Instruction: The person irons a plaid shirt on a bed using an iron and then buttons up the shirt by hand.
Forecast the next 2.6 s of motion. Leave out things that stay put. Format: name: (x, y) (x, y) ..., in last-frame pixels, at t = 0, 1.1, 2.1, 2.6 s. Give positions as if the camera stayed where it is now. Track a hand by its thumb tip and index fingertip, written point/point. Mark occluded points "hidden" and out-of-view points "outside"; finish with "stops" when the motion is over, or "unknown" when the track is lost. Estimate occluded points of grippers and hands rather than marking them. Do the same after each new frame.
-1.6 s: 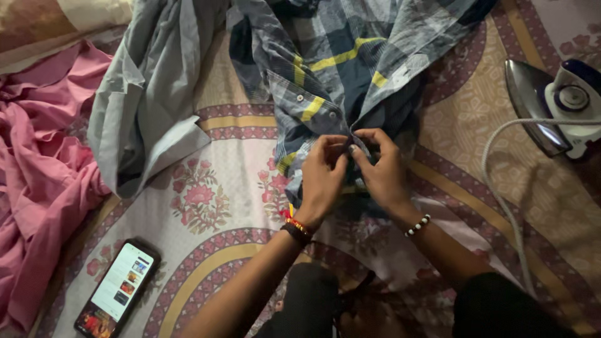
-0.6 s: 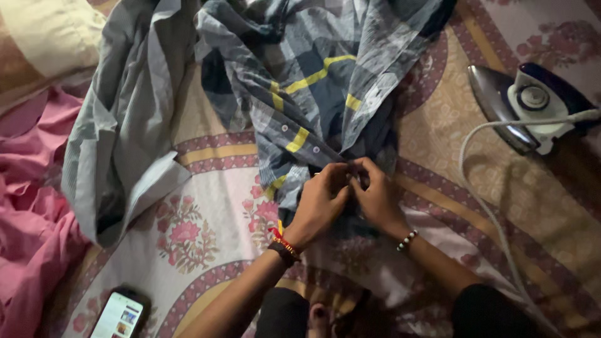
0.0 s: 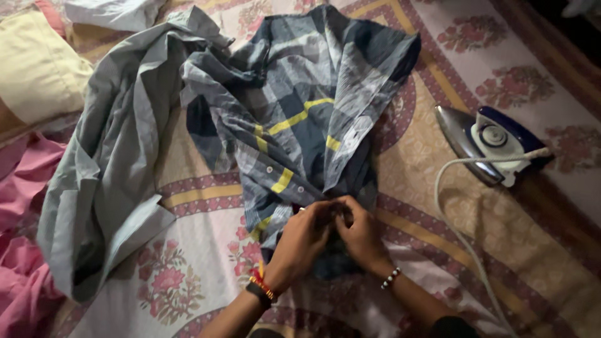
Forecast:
left hand: (328, 225)/(329, 204) (255, 240)/(257, 223) (203, 255)/(207, 234) (188, 257)/(187, 235)

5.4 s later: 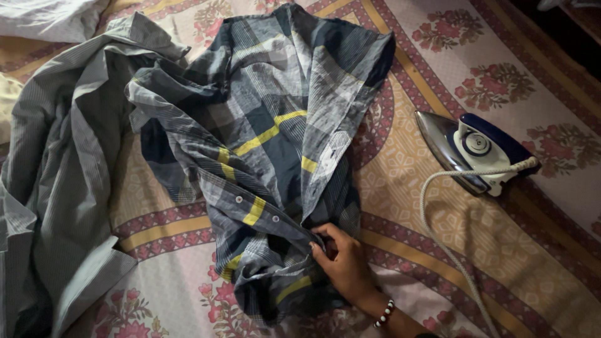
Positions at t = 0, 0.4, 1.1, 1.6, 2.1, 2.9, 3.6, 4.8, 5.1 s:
blue and grey plaid shirt with yellow stripes: (272, 150) (273, 152) (275, 153) (274, 153) (267, 154) (270, 160) (273, 154) (276, 165) (275, 166)
right hand: (312, 245)/(314, 235) (313, 246)/(315, 236) (314, 247)/(316, 235) (314, 247)/(312, 232) (314, 249)/(315, 239) (314, 253)/(312, 236) (319, 239)/(320, 222) (357, 310)/(344, 281) (376, 334)/(340, 298)

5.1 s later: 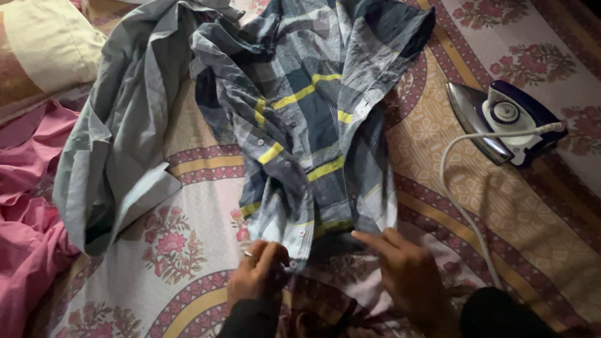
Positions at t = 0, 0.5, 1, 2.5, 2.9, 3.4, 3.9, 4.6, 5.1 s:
blue and grey plaid shirt with yellow stripes: (314, 113) (313, 118) (312, 119) (303, 117) (301, 117) (303, 116) stops
left hand: (274, 273)/(278, 256) (287, 258)/(286, 242) (304, 243)/(295, 230) (309, 236)/(305, 222) (302, 221)/(295, 209) (302, 216)/(297, 206) (305, 217)/(302, 211) (308, 217)/(300, 212) (308, 219)/(304, 216)
right hand: (386, 266)/(357, 231) (351, 229)/(357, 216) (360, 217)/(366, 207) (318, 203)/(334, 188) (324, 194)/(332, 187) (333, 202)/(334, 201) (329, 213)/(329, 205) (326, 218)/(334, 202) (325, 222)/(334, 205)

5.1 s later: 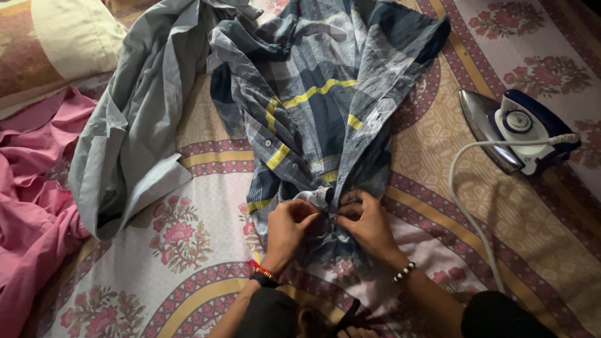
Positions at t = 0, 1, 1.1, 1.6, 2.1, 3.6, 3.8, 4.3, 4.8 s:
blue and grey plaid shirt with yellow stripes: (321, 115) (323, 114) (323, 115) (320, 116) (323, 114) (325, 113) (328, 112) (328, 145) (323, 156)
left hand: (318, 214)/(313, 211) (322, 207)/(321, 205) (320, 205)/(321, 204) (322, 209)/(320, 211) (318, 206)/(320, 208) (311, 255)/(304, 228) (305, 252)/(304, 231) (313, 300)/(319, 283) (303, 220)/(311, 198)
right hand: (334, 218)/(343, 202) (339, 215)/(342, 196) (336, 215)/(342, 195) (331, 215)/(343, 193) (331, 212)/(336, 201) (365, 252)/(360, 223) (367, 248)/(367, 228) (392, 305)/(387, 288) (348, 221)/(359, 224)

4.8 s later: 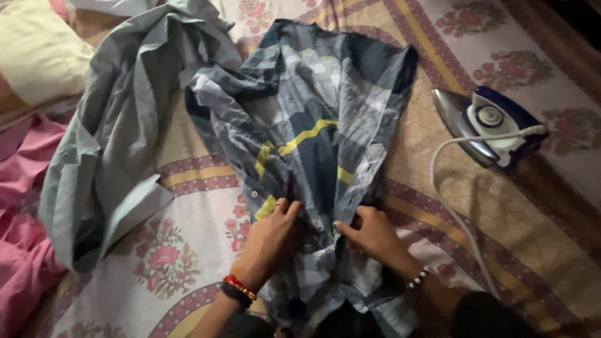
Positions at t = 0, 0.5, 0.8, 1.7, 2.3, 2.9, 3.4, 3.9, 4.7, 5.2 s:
blue and grey plaid shirt with yellow stripes: (308, 161) (316, 157) stops
left hand: (292, 227)/(298, 205) (303, 180)/(311, 151) (321, 220)/(319, 203) (317, 232)/(311, 227) (310, 227)/(306, 224) (304, 197)/(295, 194) (306, 200)/(301, 198) (309, 202)/(309, 202) (309, 219)/(302, 214) (316, 223)/(307, 221)
right hand: (337, 225)/(349, 227) (329, 204)/(336, 182) (339, 213)/(345, 201) (322, 234)/(338, 227) (324, 232)/(337, 226) (326, 207)/(340, 211) (328, 204)/(326, 203) (333, 204)/(329, 197) (339, 206)/(338, 213) (326, 214)/(335, 215)

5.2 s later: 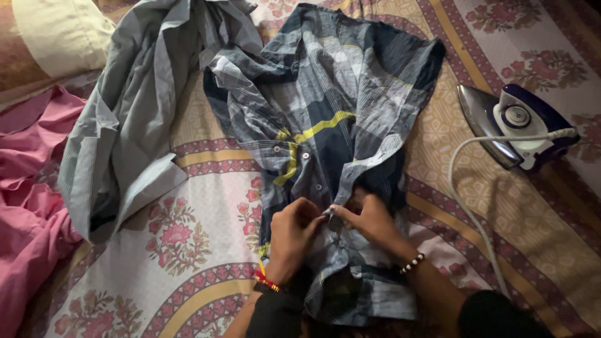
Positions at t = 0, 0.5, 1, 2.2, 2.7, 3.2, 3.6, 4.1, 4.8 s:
left hand: (325, 216)/(316, 213) (319, 211)/(319, 208) (317, 219)/(317, 212) (320, 226)/(314, 214) (325, 182)/(316, 175) (323, 182)/(317, 171) (324, 184)/(318, 176) (326, 184)/(319, 175) (318, 186)/(305, 182)
right hand: (334, 207)/(343, 209) (336, 210)/(338, 213) (338, 217)/(336, 213) (333, 224)/(342, 224) (337, 181)/(339, 184) (338, 182)/(336, 184) (338, 188)/(335, 185) stops

